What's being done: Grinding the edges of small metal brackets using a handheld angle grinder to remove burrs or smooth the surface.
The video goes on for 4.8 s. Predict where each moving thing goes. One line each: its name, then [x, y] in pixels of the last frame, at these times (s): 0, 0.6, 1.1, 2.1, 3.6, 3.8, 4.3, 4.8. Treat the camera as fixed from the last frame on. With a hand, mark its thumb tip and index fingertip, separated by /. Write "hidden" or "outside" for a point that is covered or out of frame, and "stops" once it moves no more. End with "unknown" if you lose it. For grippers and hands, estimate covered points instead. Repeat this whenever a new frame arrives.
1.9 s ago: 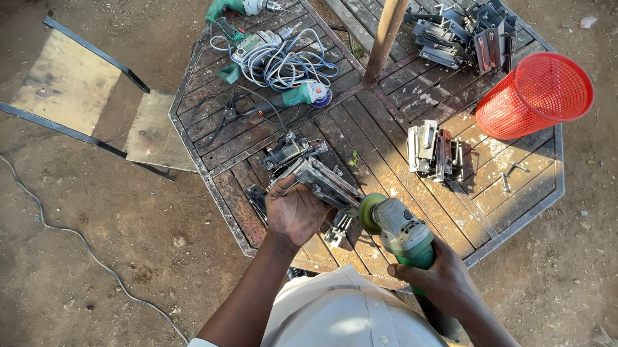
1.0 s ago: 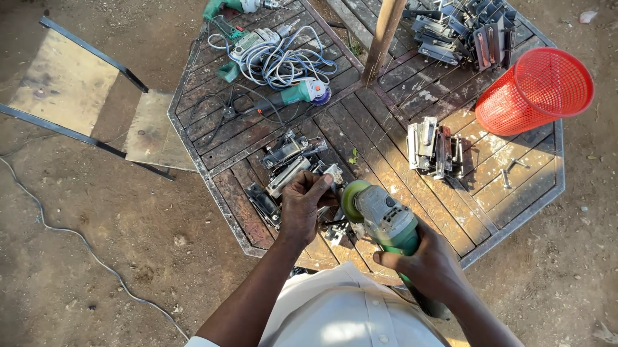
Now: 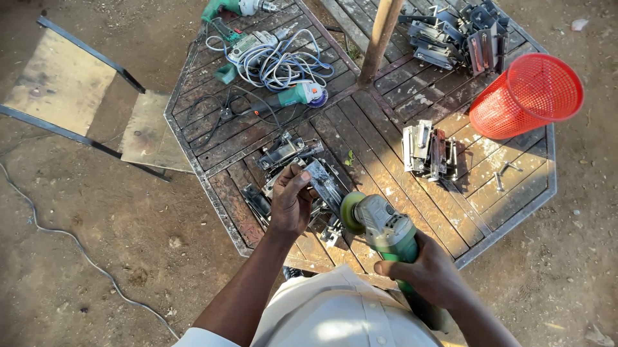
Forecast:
green angle grinder with yellow-green disc: [396, 244] [389, 253] [403, 256] [448, 259] [453, 232] [435, 234] [403, 243] [374, 242]
small metal bracket: [326, 186] [332, 183] [307, 188] [369, 206] [436, 147] stops
small metal bracket: hidden hidden hidden [299, 202] [299, 202] [296, 198] [282, 209] [266, 196]
left hand: [308, 175]/[297, 173] [308, 172]/[298, 175] [277, 167]/[292, 166] [380, 199]/[364, 193] [333, 193]/[320, 186] [313, 200]/[288, 203] [281, 208]/[280, 210] [275, 190]/[284, 183]
right hand: [376, 269]/[385, 243] [372, 280]/[385, 253] [383, 283]/[395, 260] [428, 271]/[438, 265] [436, 245]/[439, 236] [417, 247]/[420, 243] [382, 258]/[390, 247] [351, 256]/[365, 248]

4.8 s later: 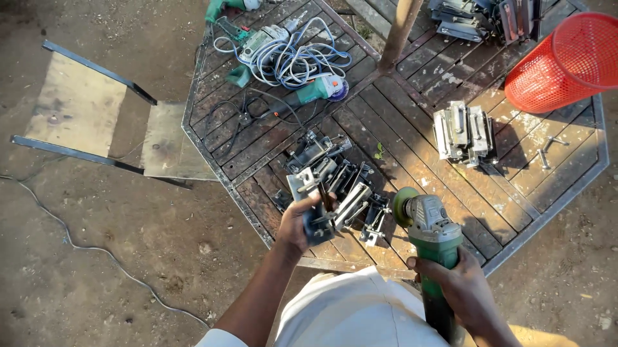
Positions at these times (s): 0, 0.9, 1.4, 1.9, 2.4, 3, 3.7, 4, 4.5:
green angle grinder with yellow-green disc: [436, 245] [457, 230] [428, 247] [432, 252] [428, 254] [451, 232] [453, 241] [462, 235] [444, 251]
small metal bracket: [311, 205] [363, 205] [379, 217] [384, 219] [380, 219] [387, 237] [388, 238] [390, 228] [387, 174]
left hand: [320, 199]/[326, 189] [346, 183]/[357, 183] [366, 195]/[366, 193] [368, 197]/[367, 195] [371, 193]/[371, 190] [387, 212]/[388, 207] [388, 210]/[388, 204] [383, 201]/[386, 200] [365, 169]/[369, 172]
right hand: [413, 262]/[423, 251] [431, 249]/[443, 240] [415, 273]/[428, 250] [417, 275]/[439, 255] [415, 279]/[434, 255] [432, 252]/[460, 238] [440, 264]/[460, 243] [440, 259]/[458, 239] [427, 278]/[428, 247]

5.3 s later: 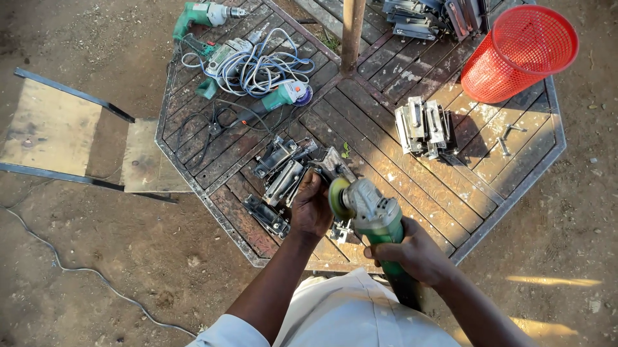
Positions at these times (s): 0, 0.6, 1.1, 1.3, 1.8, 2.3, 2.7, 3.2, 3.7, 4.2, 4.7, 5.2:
green angle grinder with yellow-green disc: [380, 225] [382, 227] [383, 233] [387, 232] [392, 238] [382, 227] [390, 231] [384, 232] [382, 239] [383, 224] [393, 212] [405, 204]
small metal bracket: [335, 175] [336, 179] [337, 185] [335, 178] [326, 172] [331, 172] [323, 173] [329, 181] [330, 175] [338, 188] [350, 205] [351, 216]
left hand: [320, 178]/[317, 179] [316, 174]/[317, 177] [321, 181]/[318, 187] [313, 173]/[326, 161] [301, 166]/[302, 166] [310, 175]/[311, 172] [307, 161]/[302, 160] [316, 162]/[315, 162] [313, 157]/[319, 160] [325, 170]/[325, 173] [327, 177]/[343, 182] [366, 219]/[370, 198]
right hand: [368, 254]/[373, 239] [365, 255]/[370, 232] [368, 261]/[374, 236] [372, 260]/[383, 231] [379, 265]/[390, 238] [367, 257]/[367, 235] [377, 257]/[389, 231] [379, 257]/[395, 237] [375, 266]/[389, 243] [379, 250]/[398, 229] [381, 238]/[407, 220] [395, 228]/[417, 205]

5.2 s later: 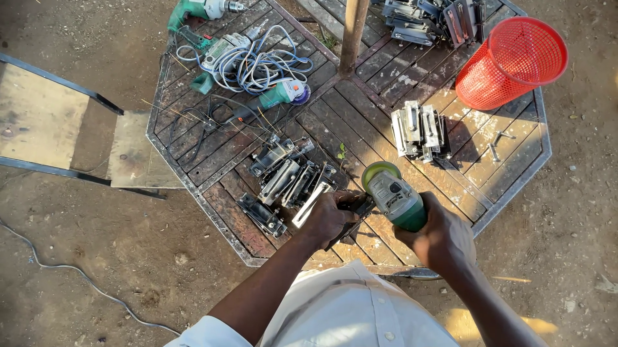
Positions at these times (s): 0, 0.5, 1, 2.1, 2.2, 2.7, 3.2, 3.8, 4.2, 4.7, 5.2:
green angle grinder with yellow-green disc: [403, 207] [403, 215] [408, 217] [396, 234] [391, 237] [383, 247] [388, 253] [384, 251] [396, 249] [405, 245] [396, 247]
small metal bracket: [350, 218] [349, 222] [348, 225] [350, 209] [351, 211] [352, 205] [339, 185] [352, 192] [338, 191] [339, 196] [345, 203]
left hand: [364, 221]/[368, 201] [351, 226]/[356, 211] [359, 225]/[364, 209] [349, 177]/[359, 188] [345, 169]/[361, 190] [365, 198]/[359, 184] [336, 172]/[334, 171] [344, 182]/[334, 179] [332, 179]/[321, 179] [336, 185]/[324, 186] [346, 198]/[332, 185]
right hand: [393, 231]/[414, 208] [395, 240]/[415, 212] [400, 240]/[419, 213] [387, 256]/[405, 240] [384, 259]/[400, 239] [386, 270]/[396, 247] [387, 277]/[403, 253] [380, 279]/[390, 257] [389, 277]/[408, 256] [395, 270]/[416, 251] [393, 271]/[410, 247]

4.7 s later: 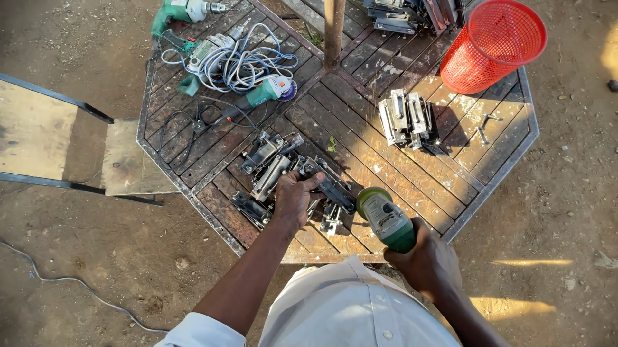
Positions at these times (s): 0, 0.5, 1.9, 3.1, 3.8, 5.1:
green angle grinder with yellow-green disc: [395, 229] [387, 232] [381, 229] [384, 226] [397, 225] [403, 226]
small metal bracket: [328, 186] [334, 193] [344, 212] [336, 193] [325, 175] [323, 165]
left hand: [324, 175]/[313, 178] [335, 187]/[321, 176] [311, 168]/[329, 183] [340, 179]/[335, 177] [317, 157]/[308, 165] [297, 155]/[298, 157]
right hand: [387, 254]/[406, 235] [385, 256]/[400, 232] [381, 253]/[394, 229] [383, 249]/[397, 227] [390, 247]/[406, 227] [394, 250]/[388, 227]

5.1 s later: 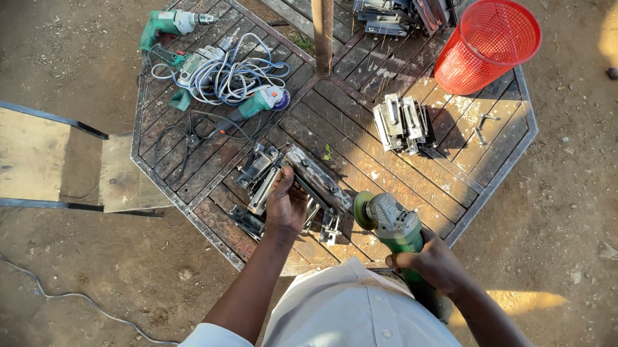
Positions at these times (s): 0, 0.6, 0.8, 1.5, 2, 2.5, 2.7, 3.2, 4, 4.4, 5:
green angle grinder with yellow-green disc: [402, 237] [388, 245] [386, 247] [382, 245] [389, 242] [387, 245] [382, 242] [386, 226] [373, 232] [365, 233] [364, 234]
small metal bracket: [318, 179] [320, 182] [316, 183] [315, 185] [314, 188] [310, 185] [312, 184] [323, 209] [318, 177] [322, 184] [315, 186]
left hand: [291, 170]/[292, 172] [303, 175]/[302, 176] [296, 176]/[296, 174] [295, 176]/[296, 179] [291, 175]/[291, 183] [284, 173]/[287, 180] [287, 171]/[296, 170] [303, 182]/[315, 185] [295, 180]/[303, 186] [298, 189]/[301, 197] [289, 193]/[292, 192]
right hand: [393, 264]/[387, 238] [376, 274]/[384, 252] [377, 278]/[380, 250] [372, 276]/[373, 248] [375, 272]/[381, 249] [376, 275]/[380, 247] [375, 274]/[379, 244] [373, 252]/[390, 232] [363, 263]/[359, 238] [357, 266]/[348, 244] [357, 265]/[352, 245]

